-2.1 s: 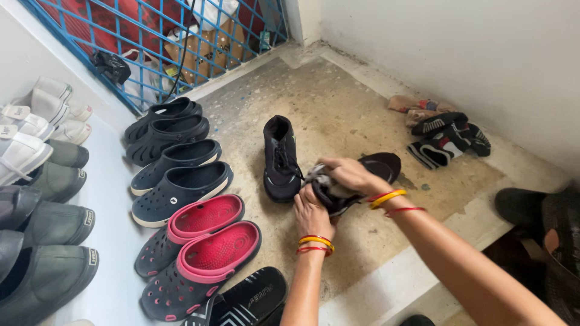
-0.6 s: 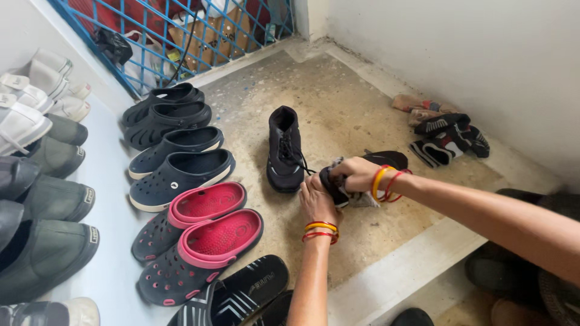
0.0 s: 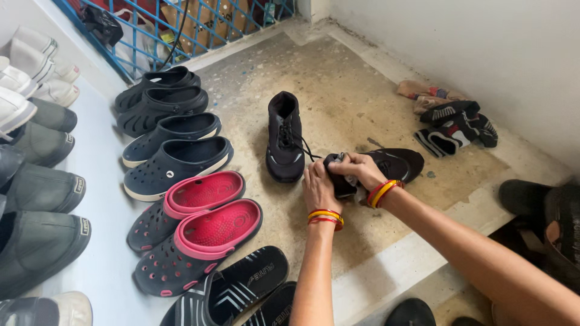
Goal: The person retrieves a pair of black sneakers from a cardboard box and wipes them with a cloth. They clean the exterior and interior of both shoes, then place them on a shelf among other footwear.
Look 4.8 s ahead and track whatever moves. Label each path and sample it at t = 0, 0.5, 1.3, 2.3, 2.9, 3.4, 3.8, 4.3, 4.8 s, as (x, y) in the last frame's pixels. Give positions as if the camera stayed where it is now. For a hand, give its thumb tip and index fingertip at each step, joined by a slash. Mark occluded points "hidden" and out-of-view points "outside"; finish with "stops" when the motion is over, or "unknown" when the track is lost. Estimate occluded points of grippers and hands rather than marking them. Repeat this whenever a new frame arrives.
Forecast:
black sneaker: (376, 168) (380, 173) (374, 163) (369, 165) (367, 165) (369, 169) stops
grey cloth: (349, 177) (353, 181) (381, 178) (445, 165) (451, 176) (501, 166) (507, 159) stops
left hand: (346, 196)/(324, 161) (337, 183)/(323, 163) (335, 180)/(322, 161) (352, 200)/(323, 166) (338, 197)/(323, 167) (345, 205)/(323, 166) stops
right hand: (330, 161)/(343, 167) (349, 148)/(362, 147) (351, 208)/(343, 193) (423, 150)/(434, 136) (434, 168)/(430, 153) (432, 172)/(435, 166) (390, 161)/(390, 155) (381, 165)/(385, 159) (396, 156)/(397, 155)

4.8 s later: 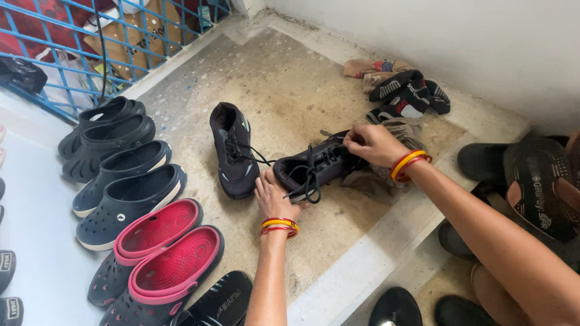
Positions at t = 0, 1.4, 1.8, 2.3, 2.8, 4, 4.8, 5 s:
black sneaker: (319, 167) (323, 161) (302, 160) (306, 160) (310, 166) (316, 170) (280, 164) (279, 167)
grey cloth: (395, 152) (395, 152) (395, 152) (395, 152) (321, 129) (304, 159) (298, 226) (295, 131)
left hand: (307, 203)/(274, 170) (328, 173)/(315, 147) (326, 162)/(297, 145) (326, 168)/(292, 142) (325, 189)/(292, 163) (325, 185)/(263, 147) (273, 173)/(257, 166) (273, 172)/(257, 164)
right hand: (345, 144)/(348, 142) (337, 154)/(341, 147) (344, 197)/(354, 198) (376, 171)/(393, 126) (333, 139)/(326, 112) (316, 164)/(302, 155) (314, 221)/(299, 203) (297, 149)/(294, 123)

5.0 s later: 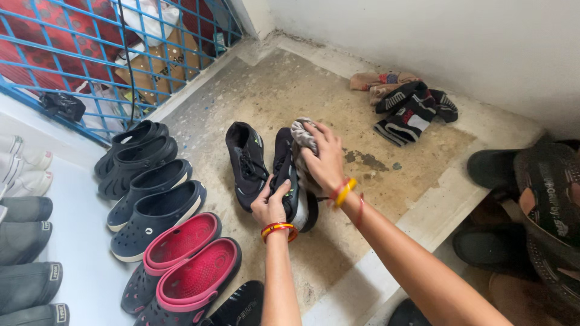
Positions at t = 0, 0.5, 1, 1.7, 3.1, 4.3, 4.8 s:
black sneaker: (292, 178) (295, 179) (305, 183) (310, 178) (298, 180) (398, 123) (375, 156)
black sneaker: (247, 166) (247, 166) (247, 166) (247, 166) (247, 166) (341, 134) (301, 161)
grey cloth: (305, 145) (309, 270) (297, 152) (316, 247) (370, 211) stops
left hand: (286, 183)/(271, 176) (290, 182)/(274, 174) (318, 179)/(269, 171) (321, 228)/(291, 197) (275, 190)/(243, 176) (353, 152)/(343, 143) (288, 181)/(284, 121)
right hand: (308, 161)/(305, 137) (328, 267)/(312, 258) (300, 164)/(285, 153) (329, 258)/(319, 233) (308, 210)/(318, 164) (428, 142)/(434, 134) (390, 185)/(403, 143)

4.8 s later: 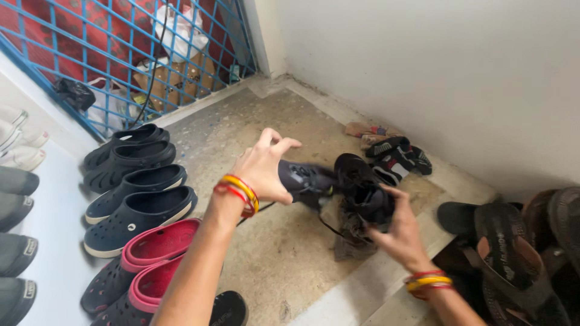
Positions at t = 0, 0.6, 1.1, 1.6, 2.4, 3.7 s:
black sneaker: (364, 190) (369, 198) (332, 209) (372, 193) (361, 187) (325, 198)
black sneaker: (304, 181) (279, 242) (301, 233) (286, 206) (301, 187) (277, 218)
left hand: (290, 196)/(296, 145) (295, 242)/(276, 225) (311, 225)/(296, 210) (264, 192)/(273, 184) (299, 182)/(275, 163) (263, 213)/(256, 202)
right hand: (374, 217)/(389, 183) (363, 203)/(387, 210) (338, 218)/(355, 200) (391, 195)/(386, 184) (354, 206)/(373, 168) (295, 227)/(307, 231)

